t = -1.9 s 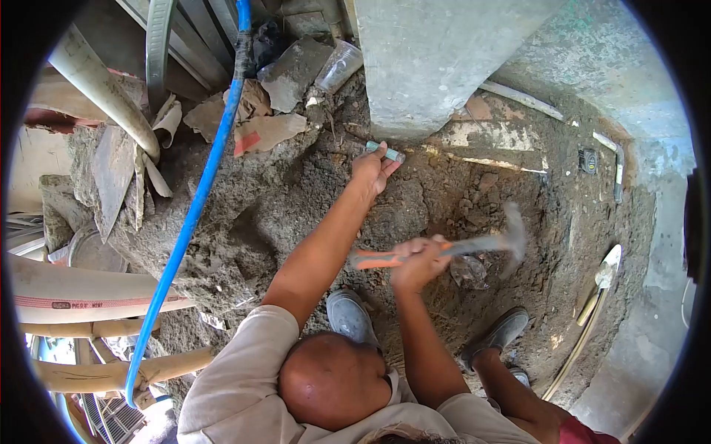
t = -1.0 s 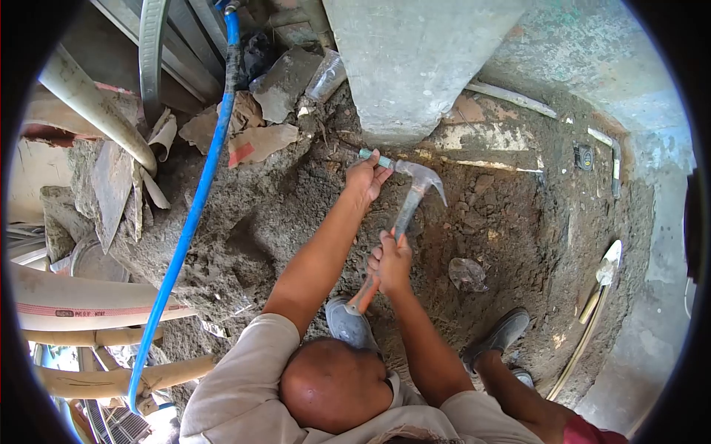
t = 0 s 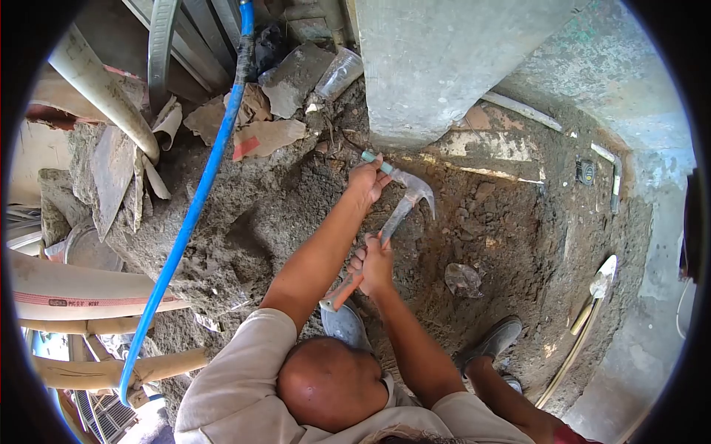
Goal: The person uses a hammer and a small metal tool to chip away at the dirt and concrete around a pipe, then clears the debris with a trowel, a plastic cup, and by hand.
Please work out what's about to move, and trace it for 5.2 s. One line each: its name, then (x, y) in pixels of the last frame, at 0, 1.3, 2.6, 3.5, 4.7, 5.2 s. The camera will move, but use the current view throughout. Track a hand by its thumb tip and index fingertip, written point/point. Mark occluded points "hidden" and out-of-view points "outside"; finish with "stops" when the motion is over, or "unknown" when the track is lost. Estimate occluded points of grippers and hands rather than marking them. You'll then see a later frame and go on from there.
claw hammer with orange and grey handle: (388, 230) (433, 250) (435, 253) (564, 236) (584, 278) (584, 278)
metal chisel with green grip: (370, 159) (364, 158) (353, 157) (359, 255) (402, 218) (415, 240)
left hand: (379, 155)/(382, 158) (371, 157)/(373, 160) (355, 154)/(360, 155) (362, 261)/(354, 254) (355, 179)/(345, 185) (342, 149)/(340, 148)
right hand: (391, 238)/(392, 243) (412, 253)/(413, 254) (415, 262)/(418, 263) (556, 237)/(562, 239) (401, 227)/(396, 235) (416, 251)/(411, 260)

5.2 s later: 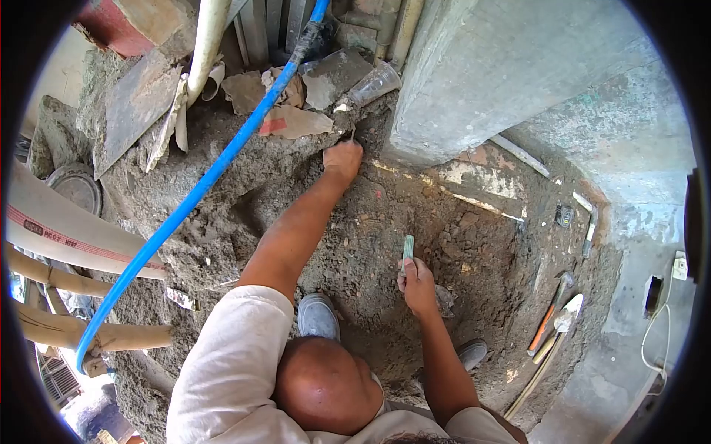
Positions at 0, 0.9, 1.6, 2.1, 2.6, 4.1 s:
metal chisel with green grip: (408, 249) (409, 250) (368, 169) (369, 166) (418, 256) (351, 169)
tan triangular tile shard: hidden (338, 185) (344, 285) stops
left hand: (353, 153)/(350, 152) (340, 205)/(331, 204) (319, 301)/(313, 292) (349, 192)/(350, 194) (363, 133)/(363, 138) (213, 361)/(209, 371)
right hand: (408, 259)/(401, 268) (407, 260)/(403, 264) (365, 175)/(368, 176) (370, 172)/(367, 181) (418, 264)/(414, 265) (355, 177)/(364, 168)

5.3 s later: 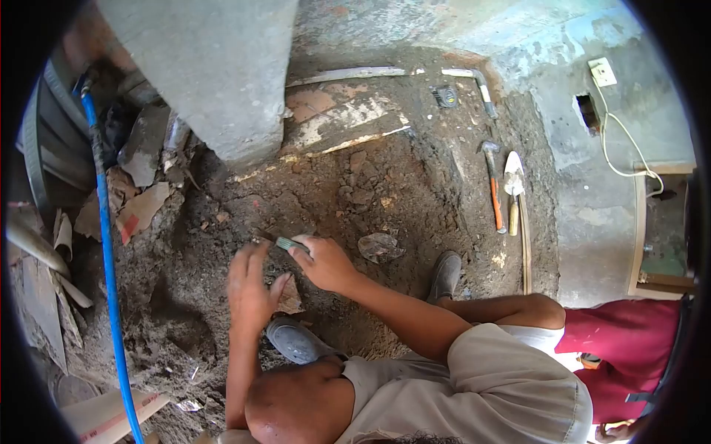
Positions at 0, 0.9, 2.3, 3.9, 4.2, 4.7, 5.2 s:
claw hammer with orange and grey handle: (493, 181) (493, 181) (504, 185) (278, 209) (311, 206) (337, 183) (323, 211)
metal chisel with green grip: (284, 243) (211, 201) (206, 214) (210, 210) (203, 225) (234, 199) (240, 192)
left hand: (279, 278)/(267, 254) (219, 194)/(214, 187) (216, 206)/(209, 201) (213, 206)/(201, 197) (206, 215)/(198, 214) (236, 207)/(227, 191) (243, 200)/(235, 189)
right hand: (293, 248)/(296, 240) (455, 185)/(459, 186) (496, 182)/(498, 187) (287, 224)/(300, 218) (265, 229)/(283, 236) (300, 219)/(315, 212) (271, 241)/(297, 238)

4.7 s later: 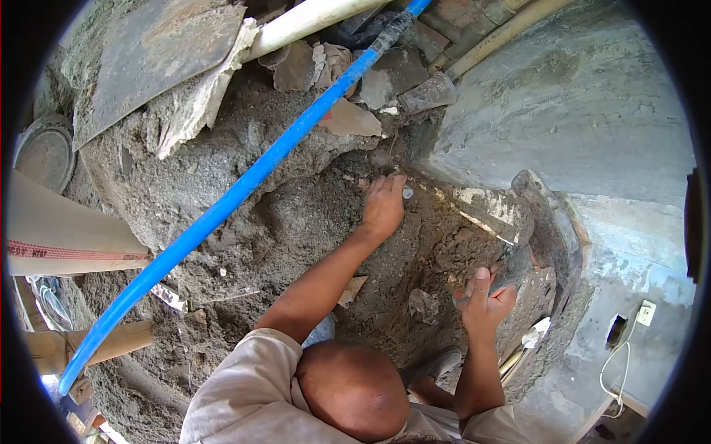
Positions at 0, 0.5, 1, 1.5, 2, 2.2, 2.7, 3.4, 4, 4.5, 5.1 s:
claw hammer with orange and grey handle: (513, 270) (520, 287) (511, 303) (506, 330) (416, 255) (428, 260) (454, 280) (495, 267) (504, 296) (440, 254) (437, 277)
metal chisel with green grip: (402, 189) (410, 189) (400, 191) (397, 188) (392, 189) (392, 194) (393, 208) (408, 181) (408, 187) (403, 182) (397, 192)
left hand: (396, 195)/(403, 178) (405, 196)/(410, 183) (400, 195)/(404, 185) (395, 196)/(404, 181) (395, 196)/(400, 185) (387, 199)/(398, 190) (386, 220)/(400, 209) (397, 186)/(411, 172) (396, 193)/(410, 180) (394, 189)/(406, 172) (388, 200)/(403, 189)
right hand: (479, 271)/(485, 273) (485, 279)/(488, 288) (458, 273)/(452, 284) (462, 283)/(449, 295) (416, 268)/(417, 272) (411, 274)/(416, 282) (430, 288)/(433, 299) (455, 276)/(459, 284) (460, 288)/(466, 294) (418, 262)/(424, 266) (418, 284)/(431, 276)

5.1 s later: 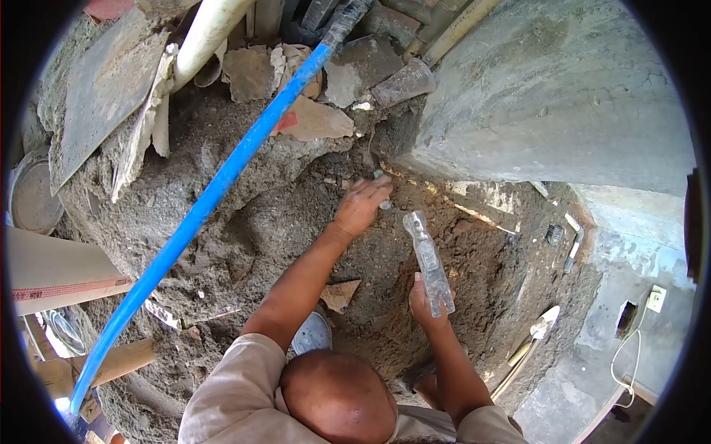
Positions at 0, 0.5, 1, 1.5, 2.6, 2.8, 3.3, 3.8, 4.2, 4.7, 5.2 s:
claw hammer with orange and grey handle: (429, 280) (454, 292) (408, 256) (416, 302) (400, 249) (408, 290) (400, 254) (406, 289) (402, 240) (419, 280) (429, 274)
metal chisel with green grip: (382, 191) (388, 188) (382, 189) (378, 190) (374, 185) (375, 189) (373, 187) (373, 188) (373, 178) (363, 173) (360, 167)
left hand: (373, 201)/(387, 188) (377, 199)/(393, 183) (375, 199)/(390, 186) (370, 198)/(385, 185) (364, 201)/(383, 187) (365, 199)/(383, 185) (366, 198)/(382, 184) (368, 196)/(381, 184) (371, 185)/(379, 173) (370, 171)/(371, 163) (370, 169)/(372, 161)
right hand: (412, 287)/(425, 277) (427, 286)/(433, 292) (410, 268)/(420, 264) (411, 271)/(422, 265) (421, 265)/(425, 254) (415, 268)/(420, 258) (420, 260)/(425, 255) (416, 266)/(422, 260) (414, 254)/(421, 245) (413, 296)/(421, 290) (421, 292)/(427, 289)

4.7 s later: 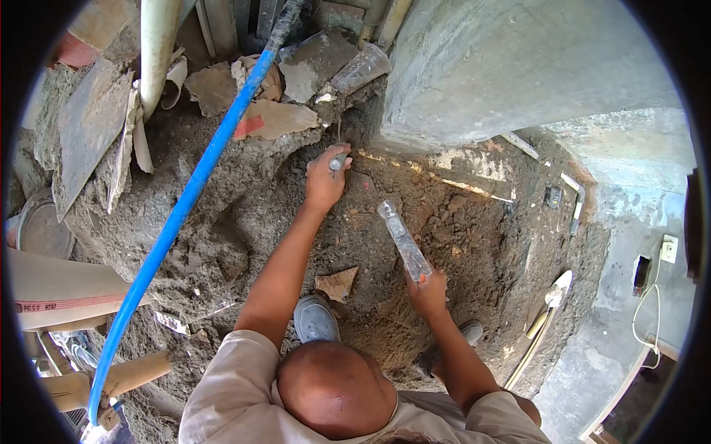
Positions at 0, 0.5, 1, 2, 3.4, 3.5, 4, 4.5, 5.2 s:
claw hammer with orange and grey handle: (413, 259) (419, 250) (439, 210) (431, 159) (395, 146) (439, 138) (435, 185) (451, 195) (446, 191)
metal chisel with green grip: (338, 161) (335, 155) (347, 132) (359, 123) (360, 123) (360, 122) (337, 141) (334, 148) (343, 139)
left hand: (345, 158)/(344, 150) (344, 156)/(345, 148) (355, 138)/(357, 130) (366, 132)/(366, 119) (367, 133)/(364, 119) (368, 132)/(364, 118) (346, 146)/(347, 136) (348, 153)/(345, 145) (346, 143)/(349, 130)
right hand: (409, 275)/(417, 269) (413, 269)/(419, 265) (417, 241)/(431, 230) (396, 188)/(415, 166) (394, 197)/(409, 183) (394, 182)/(408, 169) (417, 210)/(430, 212) (427, 222)/(438, 230) (421, 221)/(434, 230)

